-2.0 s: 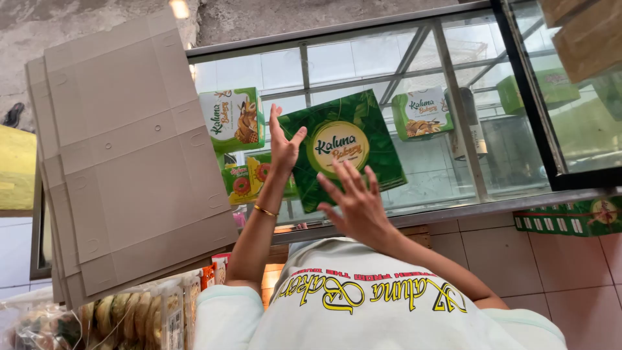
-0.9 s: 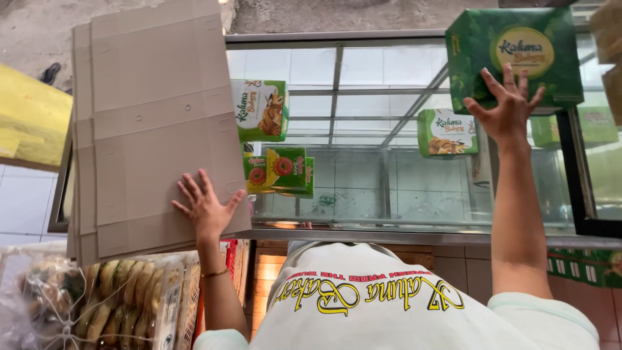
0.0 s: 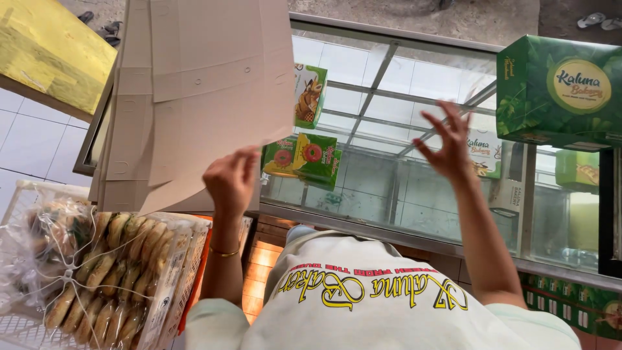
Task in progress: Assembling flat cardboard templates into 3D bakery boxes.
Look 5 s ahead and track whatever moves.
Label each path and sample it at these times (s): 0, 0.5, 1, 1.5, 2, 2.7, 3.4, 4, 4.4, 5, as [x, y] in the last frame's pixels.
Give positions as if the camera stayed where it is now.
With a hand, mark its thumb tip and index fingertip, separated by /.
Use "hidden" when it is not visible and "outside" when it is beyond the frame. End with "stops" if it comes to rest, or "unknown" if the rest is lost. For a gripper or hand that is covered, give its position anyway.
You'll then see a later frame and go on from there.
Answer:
cardboard box template: [224, 78] [306, 81] [315, 88] [313, 83] [319, 83] [450, 92] [353, 88] [349, 103] [347, 115] [340, 104]
cardboard box template: hidden hidden hidden hidden [323, 194] [327, 106] [222, 85] [170, 78] [158, 68] [158, 68]
left hand: [255, 150]/[254, 148] [345, 199]/[365, 179] [307, 198]/[309, 200] [327, 208]/[312, 201] [280, 208]/[274, 191] [277, 203]/[300, 188] [146, 201]/[169, 189] [102, 206]/[121, 186] [109, 211]/[114, 177] [321, 202]/[329, 167]
right hand: [412, 142]/[422, 114] [378, 187]/[374, 178] [375, 225]/[370, 196] [351, 213]/[343, 199] [381, 177]/[380, 176] [476, 183]/[514, 169] [374, 195]/[379, 190] [385, 231]/[359, 216] [383, 243]/[359, 232] [361, 201]/[351, 182]

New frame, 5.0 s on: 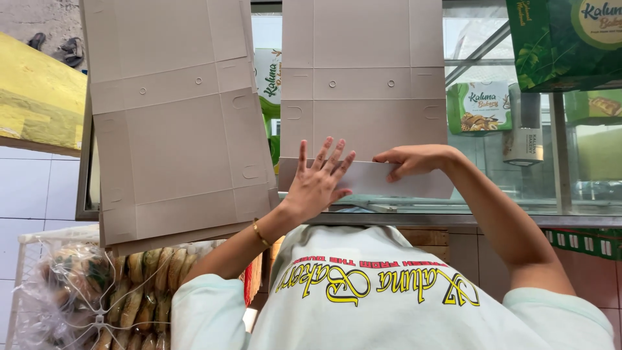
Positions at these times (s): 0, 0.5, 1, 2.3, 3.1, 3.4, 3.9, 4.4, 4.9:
cardboard box template: [363, 85] [368, 80] [366, 81] [371, 88] [373, 86] [380, 124] [400, 110] [390, 97] [385, 88]
left hand: [350, 190]/[351, 152] [356, 187]/[340, 148] [354, 186]/[341, 147] [371, 195]/[360, 159] [375, 198]/[366, 162] [372, 201]/[359, 194] [400, 93]/[388, 82] [366, 151]/[356, 115] [364, 157]/[353, 108]
right hand: [388, 181]/[372, 163] [366, 177]/[369, 154] [365, 184]/[366, 154] [358, 155]/[360, 152] [393, 145]/[404, 158] [397, 196]/[398, 181] [366, 156]/[377, 117] [362, 133]/[366, 102] [387, 145]/[396, 107]

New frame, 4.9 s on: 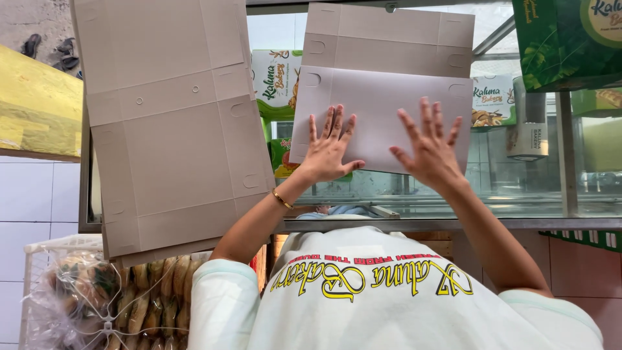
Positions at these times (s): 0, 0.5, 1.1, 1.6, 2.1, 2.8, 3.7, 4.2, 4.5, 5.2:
cardboard box template: [384, 95] [377, 87] [376, 86] [362, 86] [362, 85] [357, 88] [354, 87] [363, 102] [415, 126] [426, 127]
left hand: [364, 165]/[351, 115] [346, 133]/[331, 95] [357, 162]/[338, 111] outside/[347, 349] outside [341, 165]/[323, 111] [360, 163]/[336, 120] [341, 120]/[317, 99] [441, 174]/[457, 134] [395, 155]/[404, 132]
right hand: [386, 153]/[395, 114] [410, 148]/[423, 104] [388, 150]/[397, 107] [370, 155]/[384, 112] [371, 155]/[385, 110] [368, 160]/[375, 124] [396, 141]/[394, 115] [410, 163]/[425, 142] [455, 169]/[454, 149] [454, 137]/[440, 117]

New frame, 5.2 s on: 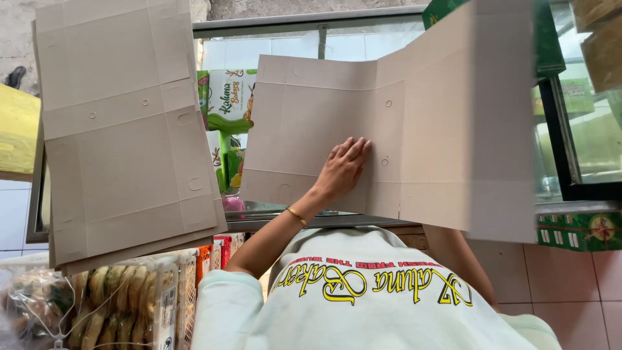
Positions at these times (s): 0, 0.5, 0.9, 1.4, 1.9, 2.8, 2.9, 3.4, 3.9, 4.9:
cardboard box template: [387, 136] [306, 132] [299, 133] [298, 126] [301, 116] [308, 111] [308, 112] [309, 108] [340, 119] [382, 144]
left hand: [361, 165]/[367, 142] [349, 170]/[347, 160] [341, 203]/[337, 201] [300, 206]/[286, 195] [308, 179]/[260, 173] [310, 181]/[262, 166] [309, 180]/[261, 165] [278, 162]/[280, 152] [341, 188]/[349, 185] [297, 137]/[274, 116]
right hand: [412, 145]/[400, 126] [364, 150]/[351, 128] [354, 154]/[349, 130] [348, 156]/[344, 132] [333, 178]/[361, 127] [337, 173]/[364, 130] [340, 173]/[364, 131] [352, 153]/[377, 111] [387, 134]/[383, 149] [517, 149]/[545, 90]

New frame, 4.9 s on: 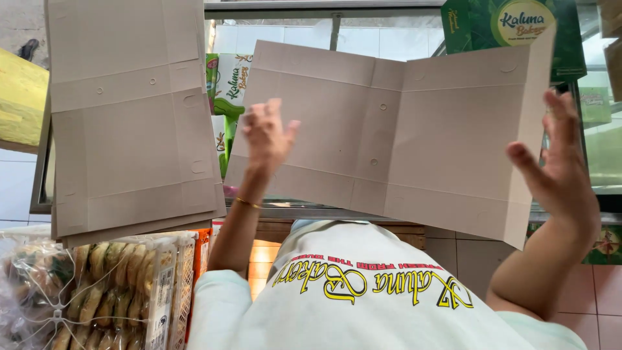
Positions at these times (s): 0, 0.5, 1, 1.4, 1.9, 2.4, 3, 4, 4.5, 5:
cardboard box template: [381, 136] [384, 140] [384, 143] [383, 143] [382, 142] [381, 142] [383, 142] [382, 152] [402, 159] [392, 153]
left hand: [297, 125]/[276, 101] [268, 132]/[229, 123] [267, 143]/[251, 104] [319, 137]/[281, 104] [295, 116]/[281, 108] [281, 123]/[277, 95] [296, 125]/[287, 110] [316, 97]/[282, 61] [291, 80]/[290, 70] [282, 76]/[292, 80]
right hand: [518, 148]/[554, 88] [433, 193]/[450, 145] [384, 201]/[394, 161] [380, 199]/[391, 160] [380, 200]/[391, 159] [379, 200]/[390, 160] [379, 197]/[391, 158] [360, 173]/[364, 141] [316, 73]/[321, 45] [290, 116]/[282, 90]

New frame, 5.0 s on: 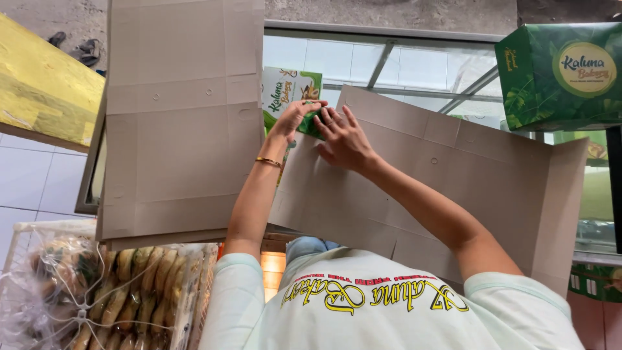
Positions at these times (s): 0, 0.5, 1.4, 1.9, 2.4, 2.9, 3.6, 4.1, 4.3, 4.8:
cardboard box template: [423, 185] [422, 186] [423, 181] [420, 175] [417, 181] [410, 183] [407, 181] [407, 177] [398, 172] [392, 166]
left hand: [317, 99]/[325, 102] [319, 108]/[326, 106] [369, 138]/[350, 98] [370, 169]/[378, 135] [369, 164]/[382, 128] [426, 145]/[411, 113] [426, 150]/[420, 113] [427, 149]/[423, 112] [421, 143]/[440, 113] [430, 151]/[442, 129]
right hand: [322, 139]/[317, 114] [371, 109]/[377, 84] [364, 144]/[356, 127] [426, 115]/[428, 88] [436, 162]/[425, 136] [438, 143]/[440, 122] [503, 144]/[521, 136] [487, 196]/[479, 168] [468, 193]/[471, 161] [540, 173]/[550, 138]

